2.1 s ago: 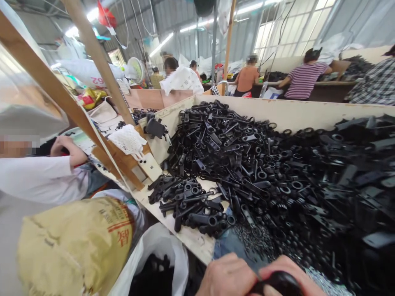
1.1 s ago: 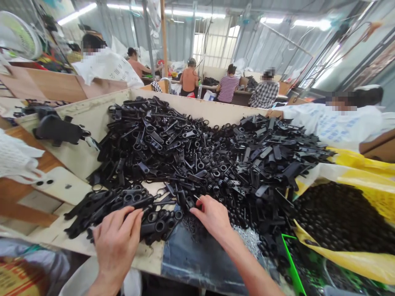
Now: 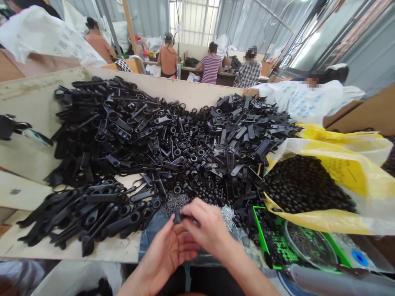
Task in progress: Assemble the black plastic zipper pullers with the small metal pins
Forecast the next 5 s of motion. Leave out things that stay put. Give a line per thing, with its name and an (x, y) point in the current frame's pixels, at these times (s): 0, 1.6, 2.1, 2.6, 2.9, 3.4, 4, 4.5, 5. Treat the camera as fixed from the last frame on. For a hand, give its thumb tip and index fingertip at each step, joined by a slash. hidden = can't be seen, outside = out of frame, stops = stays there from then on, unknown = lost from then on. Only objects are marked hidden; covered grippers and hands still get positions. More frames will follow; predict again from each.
black ring-ended puller body: (178, 220) hidden hidden outside outside outside outside (171, 276) (173, 273)
thin metal pin tool: hidden hidden hidden hidden (216, 293) hidden hidden (195, 250) hidden
small black plastic ring insert: (184, 217) hidden hidden outside (180, 295) (178, 287) (178, 272) (178, 264) (176, 262)

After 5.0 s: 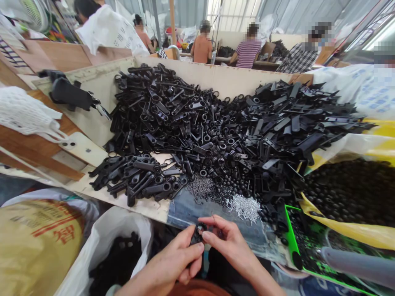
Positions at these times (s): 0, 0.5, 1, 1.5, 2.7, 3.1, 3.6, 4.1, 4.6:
black ring-ended puller body: (197, 236) (196, 232) (197, 202) (197, 201) (197, 197) (197, 199) (205, 200) (207, 212) (207, 213)
thin metal pin tool: hidden hidden hidden (204, 198) (226, 197) (225, 202) (233, 205) hidden hidden
small black plastic ring insert: (201, 229) (198, 228) hidden hidden (199, 193) (199, 194) hidden hidden hidden
left hand: (207, 242)/(204, 230) (203, 232)/(204, 231) (196, 204)/(196, 204) (195, 203)/(198, 203) (213, 196)/(207, 204) (213, 198)/(207, 206) (218, 202)/(210, 208) (217, 224)/(216, 215) (211, 227)/(212, 214)
right hand: (203, 232)/(196, 223) (205, 232)/(200, 217) (211, 202)/(208, 207) (206, 203)/(205, 207) (213, 197)/(208, 202) (211, 203)/(207, 205) (219, 208)/(216, 208) (215, 210)/(212, 210) (213, 213)/(210, 219)

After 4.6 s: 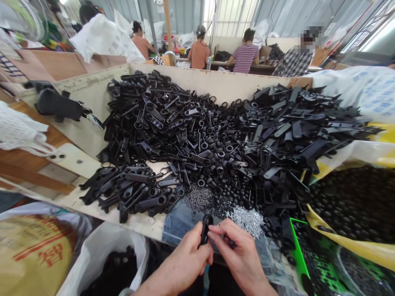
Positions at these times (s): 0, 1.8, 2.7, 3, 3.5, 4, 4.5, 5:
black ring-ended puller body: (206, 229) hidden (202, 238) (198, 224) (197, 223) (200, 220) (199, 229) (196, 219)
flat black plastic cover: hidden hidden hidden hidden (253, 193) (209, 224) (211, 234) (205, 232)
thin metal pin tool: hidden (204, 236) (242, 200) (253, 190) (272, 189) (227, 219) (229, 228) (230, 238)
right hand: (212, 231)/(209, 238) (221, 250)/(210, 248) (236, 241)/(236, 232) (257, 195)/(253, 200) (255, 193)/(256, 202) (216, 226)/(214, 235) (216, 224)/(212, 224) (214, 234)/(211, 241)

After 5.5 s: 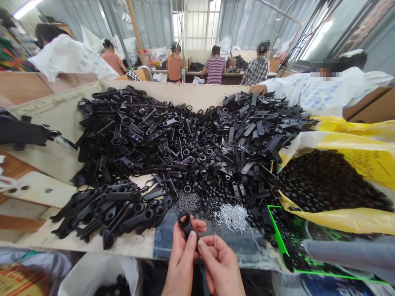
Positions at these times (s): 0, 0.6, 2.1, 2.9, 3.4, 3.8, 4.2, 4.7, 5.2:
black ring-ended puller body: hidden hidden (194, 231) (174, 250) (180, 237) (173, 240) (179, 253) (187, 249) (182, 259)
flat black plastic cover: (194, 242) (183, 234) hidden hidden hidden hidden hidden hidden hidden
thin metal pin tool: (215, 239) hidden hidden (202, 228) (203, 234) (204, 238) hidden hidden hidden
small black plastic ring insert: hidden hidden hidden (201, 222) (202, 227) (203, 232) (204, 236) (191, 245) (190, 253)
left hand: (194, 228)/(193, 220) (192, 229)/(194, 232) (196, 231)/(201, 236) (182, 233)/(183, 227) (186, 227)/(187, 224) (178, 225)/(182, 223) (182, 237)/(188, 235) (189, 244)/(197, 242) (190, 256)/(198, 248)
right hand: (199, 238)/(198, 247) (195, 227)/(196, 230) (204, 206)/(204, 208) (206, 218)/(206, 223) (205, 238)/(201, 228) (216, 238)/(199, 231) (205, 240)/(199, 232) (194, 249)/(190, 240) (195, 269)/(189, 248)

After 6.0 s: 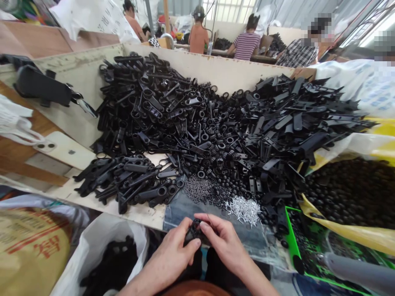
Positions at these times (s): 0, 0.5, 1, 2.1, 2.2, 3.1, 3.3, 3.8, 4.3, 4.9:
black ring-ended puller body: (192, 233) (193, 234) (190, 210) (191, 204) (191, 205) (199, 218) (200, 223) (199, 224) (201, 222) (194, 220)
small black plastic ring insert: (196, 226) (196, 227) (193, 205) (194, 198) (193, 199) (201, 209) (203, 213) (201, 213) (203, 214) (196, 216)
left hand: (196, 238)/(198, 231) (198, 240)/(199, 233) (192, 210)/(192, 214) (206, 203)/(201, 211) (206, 204)/(201, 212) (214, 215)/(200, 225) (215, 217)/(199, 230) (212, 233)/(206, 215) (205, 231)/(204, 217) (194, 223)/(193, 214)
right hand: (200, 222)/(193, 216) (199, 231)/(190, 224) (217, 210)/(213, 211) (211, 206)/(206, 211) (210, 207)/(205, 212) (215, 221)/(212, 223) (216, 222)/(213, 224) (211, 221)/(207, 221) (210, 223)/(204, 228) (214, 229)/(205, 226)

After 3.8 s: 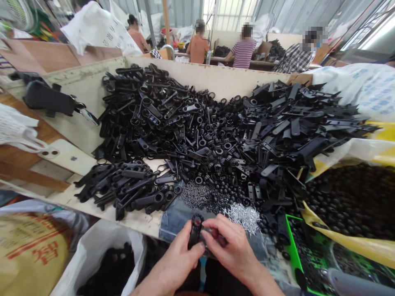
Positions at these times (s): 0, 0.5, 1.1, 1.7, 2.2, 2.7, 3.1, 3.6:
small black plastic ring insert: (197, 220) (200, 221) (193, 223) (193, 222) (192, 223) (192, 223) (191, 225) (192, 227)
left hand: (208, 243)/(203, 223) (201, 240)/(201, 225) (190, 232)/(190, 222) (195, 225)/(196, 223) (195, 225)/(194, 224) (195, 224)/(197, 228) (193, 228)/(193, 225) (190, 231)/(188, 226)
right hand: (206, 230)/(203, 229) (205, 232)/(200, 237) (209, 238)/(200, 235) (210, 240)/(198, 236) (210, 241)/(201, 243) (213, 248)/(200, 242) (210, 257)/(198, 245) (208, 255)/(200, 244)

